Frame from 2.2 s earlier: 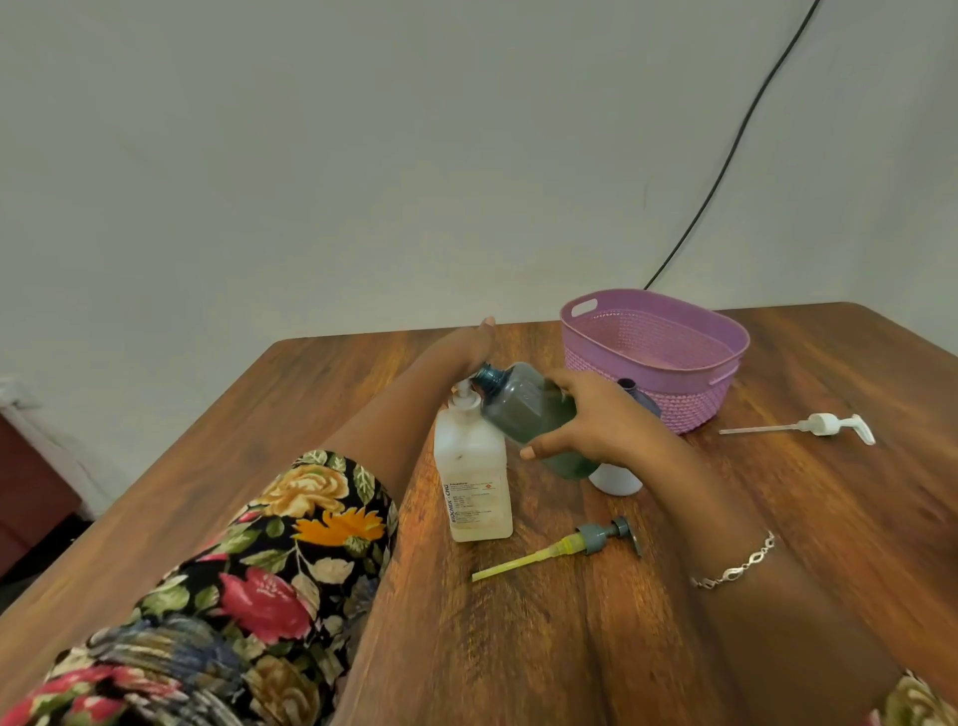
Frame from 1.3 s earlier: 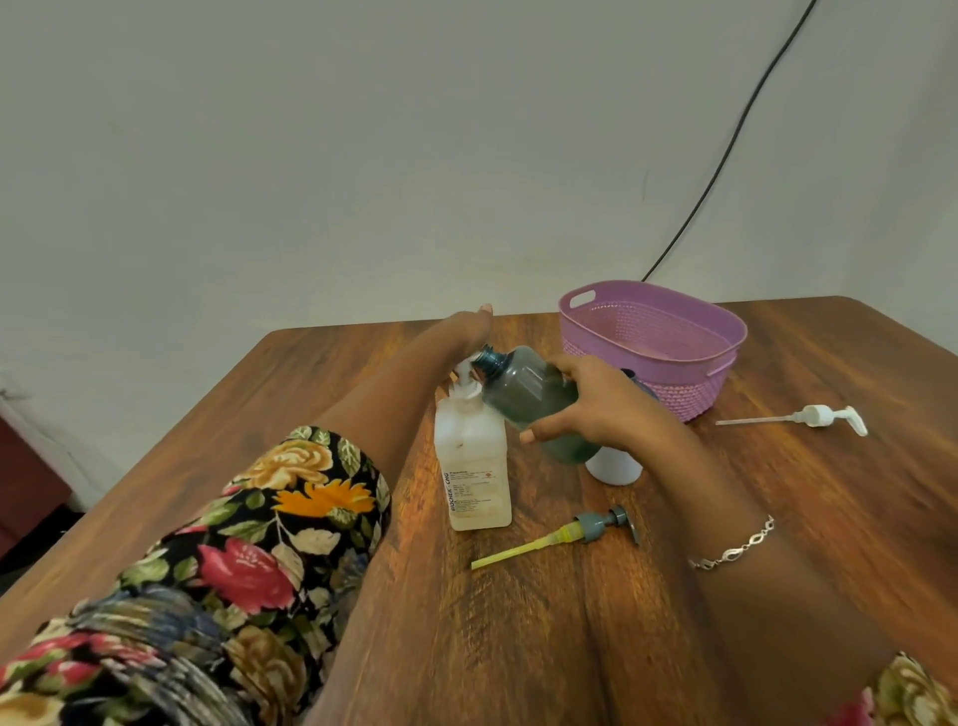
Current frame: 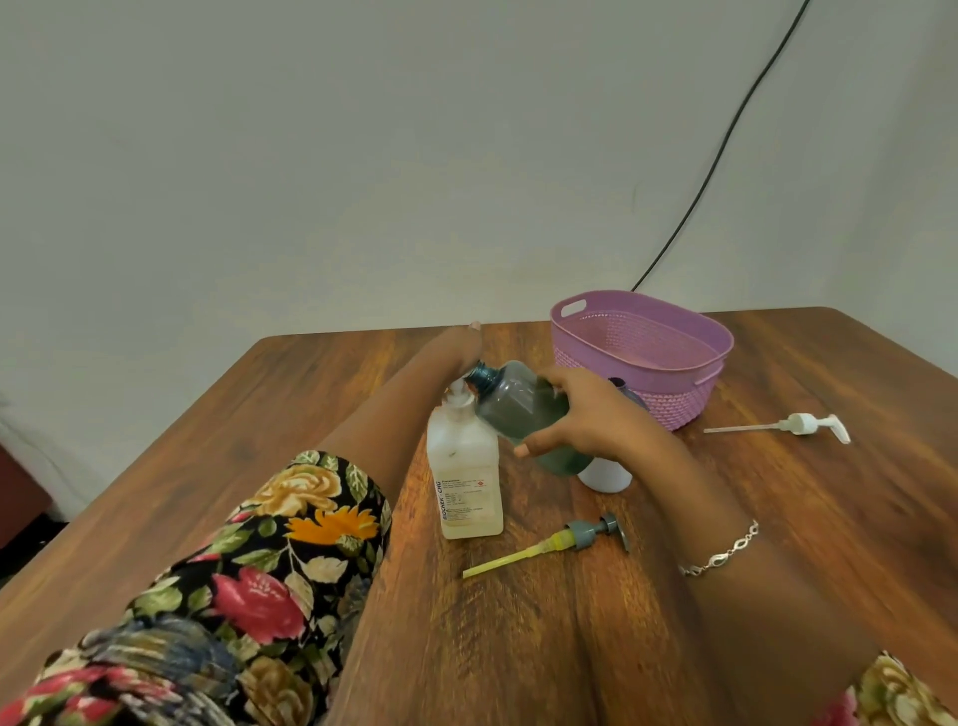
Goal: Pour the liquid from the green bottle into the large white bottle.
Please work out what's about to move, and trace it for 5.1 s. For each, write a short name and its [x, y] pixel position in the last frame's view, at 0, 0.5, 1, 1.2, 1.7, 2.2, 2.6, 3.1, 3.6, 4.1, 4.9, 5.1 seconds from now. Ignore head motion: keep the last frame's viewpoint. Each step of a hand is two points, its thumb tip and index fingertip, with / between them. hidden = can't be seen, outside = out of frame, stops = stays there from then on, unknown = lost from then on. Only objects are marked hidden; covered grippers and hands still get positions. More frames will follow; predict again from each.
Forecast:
left hand: [467, 335]/[457, 338] [478, 319]/[466, 352] [486, 330]/[474, 352] [484, 331]/[474, 370] [465, 341]/[461, 353] [472, 334]/[466, 353] [476, 320]/[463, 333] [476, 331]/[470, 345] [485, 322]/[470, 352] [466, 332]/[458, 337] [476, 318]/[463, 337] [468, 339]/[463, 348]

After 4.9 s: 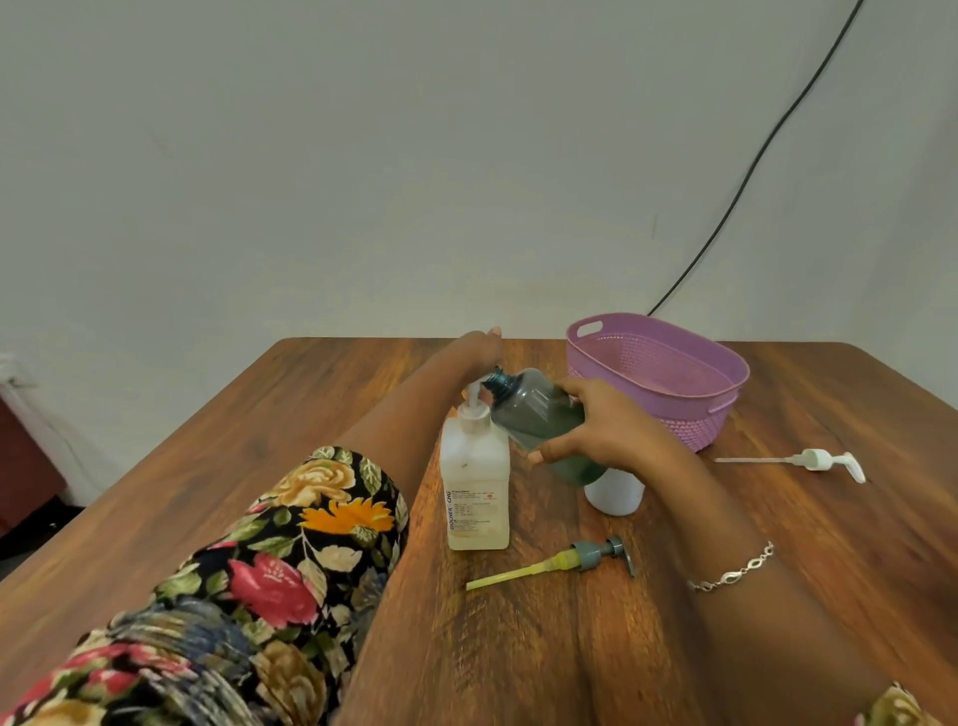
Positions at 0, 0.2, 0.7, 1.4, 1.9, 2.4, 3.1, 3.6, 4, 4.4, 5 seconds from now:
left hand: [496, 333]/[481, 351] [487, 354]/[480, 362] [488, 345]/[481, 352] [482, 347]/[492, 379] [489, 346]/[496, 383] [497, 357]/[506, 391] [502, 375]/[502, 402] [493, 378]/[491, 401] [493, 370]/[494, 397] [497, 364]/[498, 395] [494, 369]/[489, 398]
right hand: [527, 451]/[544, 379] [528, 465]/[541, 392] [530, 464]/[544, 395] [520, 458]/[541, 391] [521, 459]/[543, 390] [527, 462]/[545, 392] [529, 468]/[548, 399] stops

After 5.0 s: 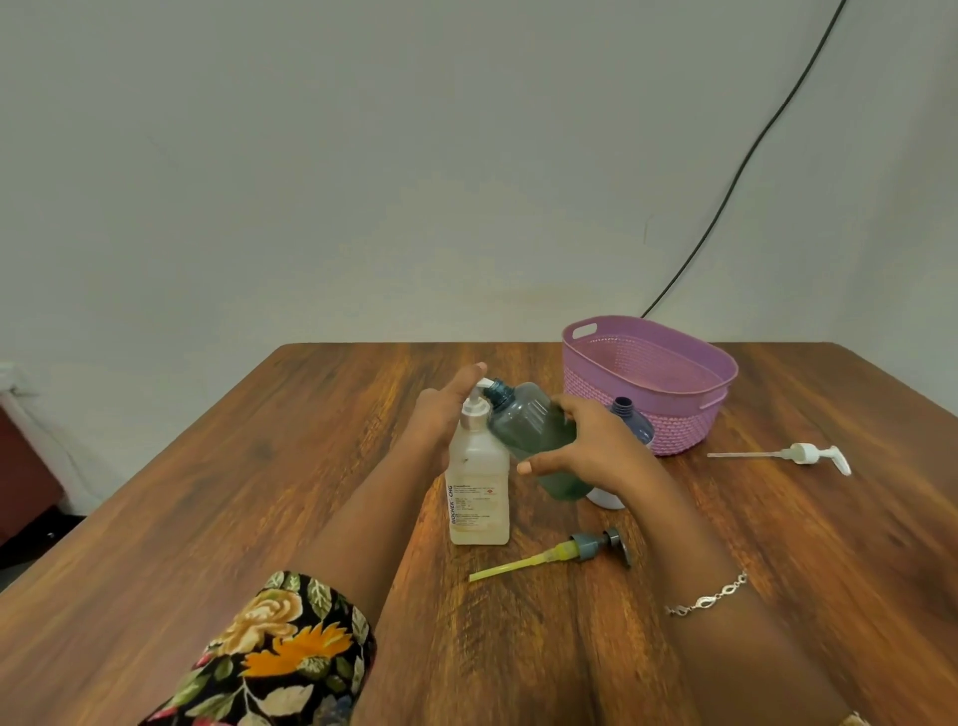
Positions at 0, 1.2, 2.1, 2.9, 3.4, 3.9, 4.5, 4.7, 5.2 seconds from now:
left hand: [488, 367]/[484, 396] [468, 374]/[450, 416] [494, 357]/[457, 416] [490, 337]/[469, 377] [484, 350]/[466, 368] [493, 338]/[470, 372] [492, 333]/[469, 367] [499, 332]/[475, 368] [502, 324]/[477, 368]

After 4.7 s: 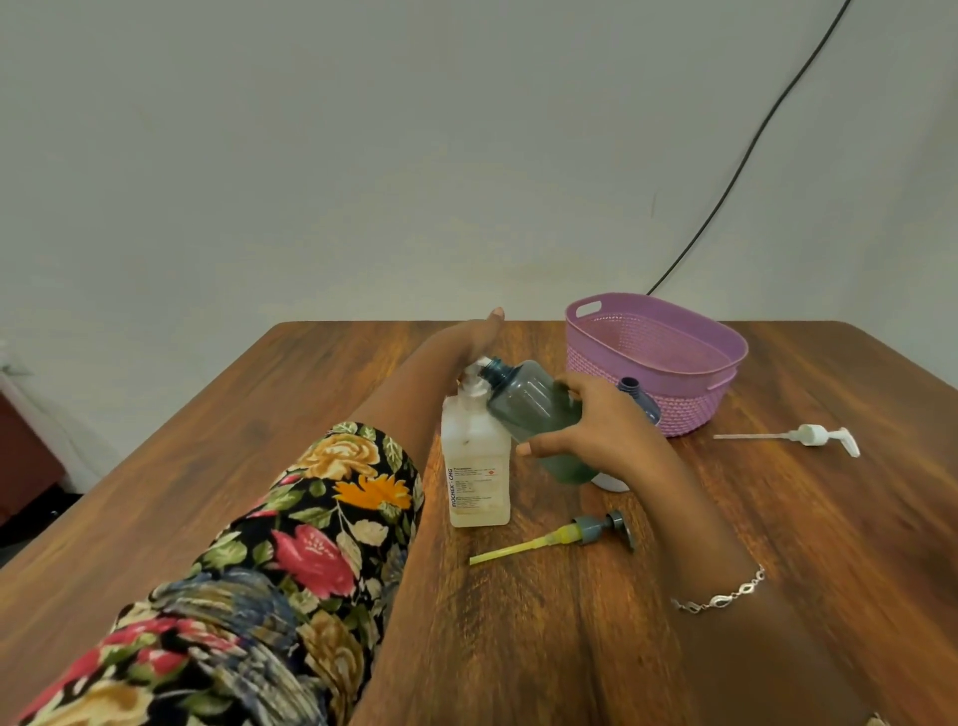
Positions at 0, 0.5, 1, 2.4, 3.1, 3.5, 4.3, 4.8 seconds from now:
left hand: [500, 311]/[475, 349] [504, 303]/[477, 349] [498, 304]/[472, 346] [497, 316]/[470, 351] [502, 306]/[472, 345] [502, 310]/[476, 352] [507, 330]/[474, 357] [510, 322]/[475, 355]

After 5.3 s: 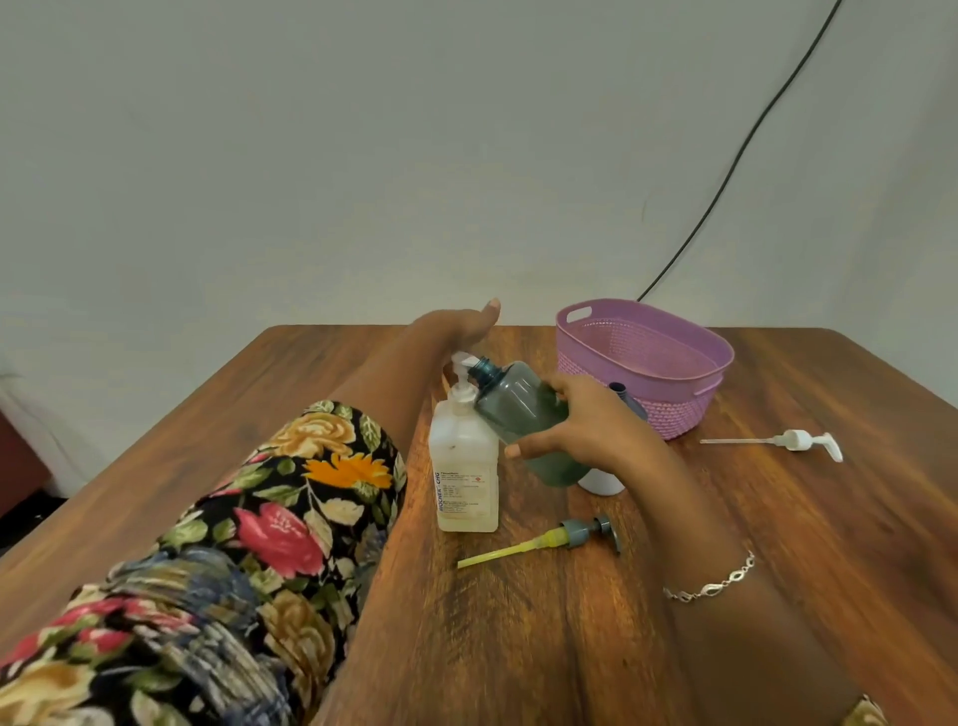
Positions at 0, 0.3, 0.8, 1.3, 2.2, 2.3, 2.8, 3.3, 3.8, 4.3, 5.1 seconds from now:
left hand: [498, 304]/[462, 349] [487, 321]/[456, 353] [492, 318]/[463, 353] [497, 315]/[465, 354] [491, 318]/[455, 355] [492, 321]/[457, 359] [488, 320]/[455, 361] [487, 322]/[456, 358] [485, 332]/[460, 366] [484, 330]/[460, 367] [495, 303]/[464, 334]

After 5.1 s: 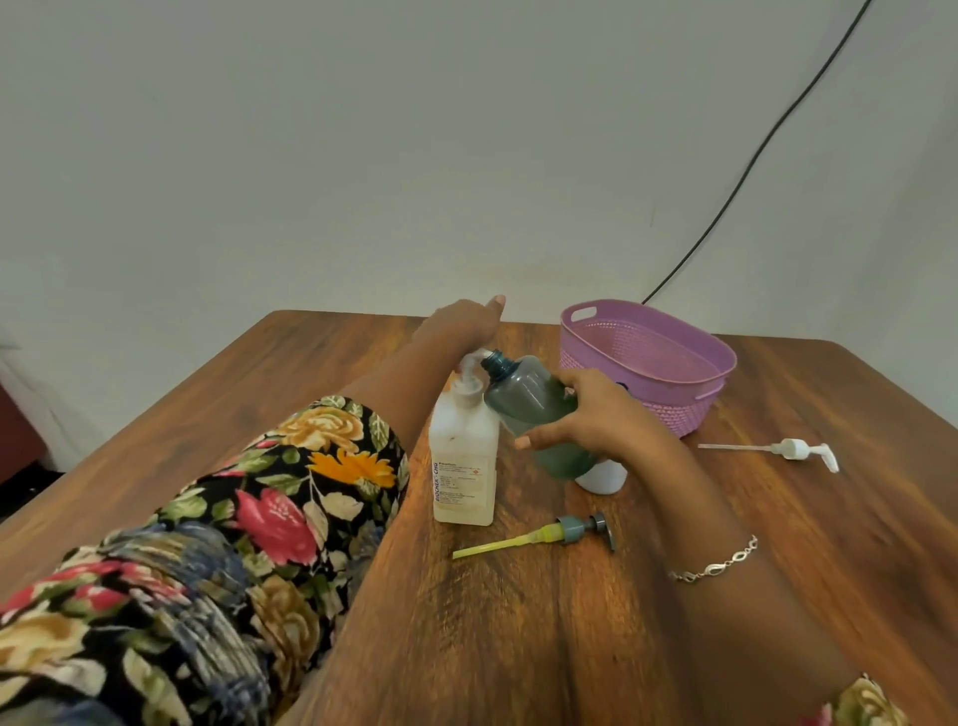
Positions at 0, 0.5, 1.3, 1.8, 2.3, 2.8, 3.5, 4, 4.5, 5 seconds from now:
left hand: [499, 297]/[467, 327] [495, 309]/[464, 347] [491, 303]/[467, 332] [494, 289]/[468, 332] [491, 297]/[463, 337] [486, 305]/[460, 341] [487, 302]/[466, 336] [484, 315]/[464, 359] [481, 323]/[468, 363] [487, 312]/[460, 350]

